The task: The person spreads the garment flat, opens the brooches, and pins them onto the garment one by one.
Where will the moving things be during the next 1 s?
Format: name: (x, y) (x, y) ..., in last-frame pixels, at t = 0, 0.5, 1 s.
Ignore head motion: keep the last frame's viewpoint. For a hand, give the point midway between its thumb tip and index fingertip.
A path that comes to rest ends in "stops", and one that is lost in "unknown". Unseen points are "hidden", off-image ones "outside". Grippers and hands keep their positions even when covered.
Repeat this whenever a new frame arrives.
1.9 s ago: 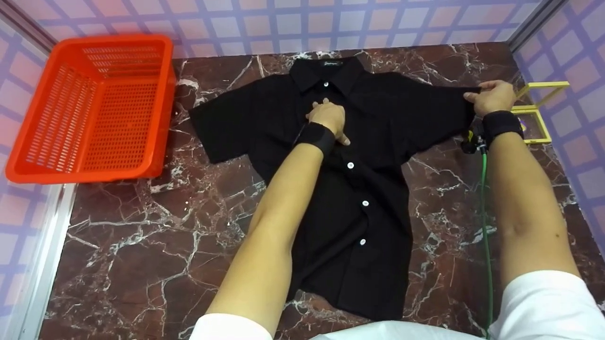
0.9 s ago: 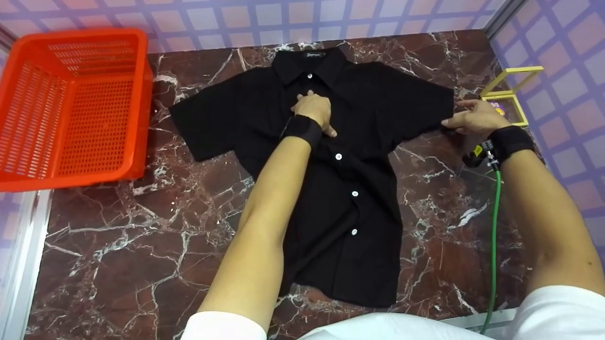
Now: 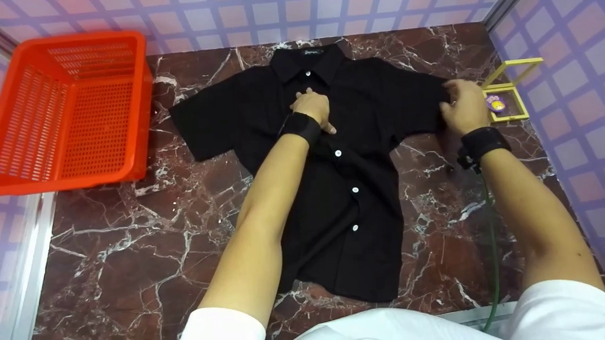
left hand: (324, 112) (348, 125) (385, 225)
right hand: (438, 91) (373, 85) (349, 79)

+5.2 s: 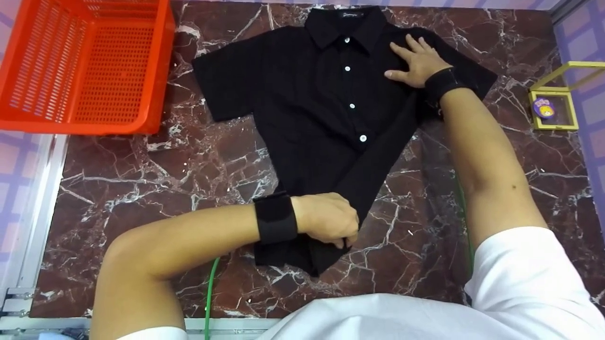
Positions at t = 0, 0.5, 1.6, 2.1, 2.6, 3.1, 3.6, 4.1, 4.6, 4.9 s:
black short-sleeved shirt: (345, 143) (346, 145) (358, 149) (357, 151) (358, 152) (358, 152) (358, 153) (354, 155) (352, 150) (350, 151)
left hand: (341, 243) (371, 252) (431, 278) (423, 266) (351, 225) (270, 201) (277, 185) (257, 229) (246, 251) (241, 242)

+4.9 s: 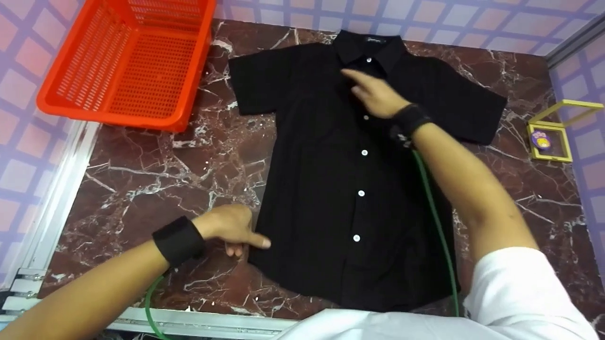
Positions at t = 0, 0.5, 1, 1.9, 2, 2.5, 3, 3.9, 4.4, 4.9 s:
round purple brooch: (541, 141) (541, 141) (542, 139) (544, 135) (543, 133) (514, 116) (464, 124) (441, 127) stops
left hand: (254, 239) (273, 146) (317, 112) (342, 115) (341, 114) (341, 116) (343, 118) (338, 119) stops
right hand: (346, 77) (456, 96) (529, 120) (537, 127) (535, 124) (509, 111) (461, 118) (430, 119) (435, 122) (434, 123)

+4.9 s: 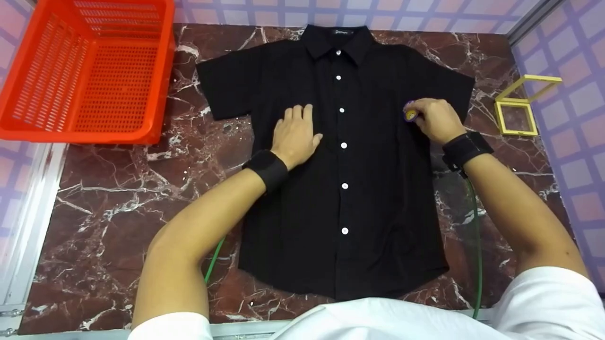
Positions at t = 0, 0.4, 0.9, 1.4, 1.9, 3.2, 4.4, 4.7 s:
round purple brooch: (411, 111) (413, 108) (411, 106) (406, 101) (406, 94) (393, 88) (385, 82) (382, 80)
left hand: (312, 115) (311, 115) (310, 114) (316, 109) (348, 93) (362, 87) (362, 79) (365, 77)
right hand: (407, 110) (410, 103) (406, 101) (402, 98) (403, 91) (392, 86) (385, 82) (382, 79)

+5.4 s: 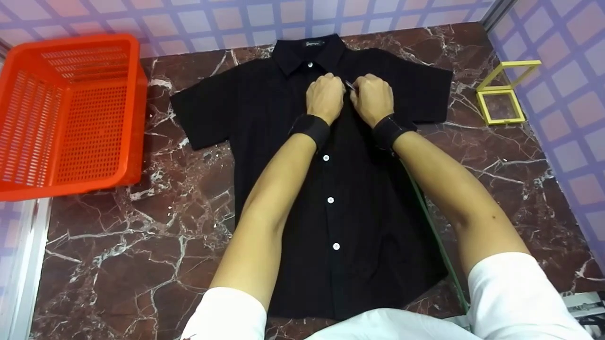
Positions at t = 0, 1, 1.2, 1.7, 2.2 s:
left hand: (338, 87) (340, 100) (340, 102) stops

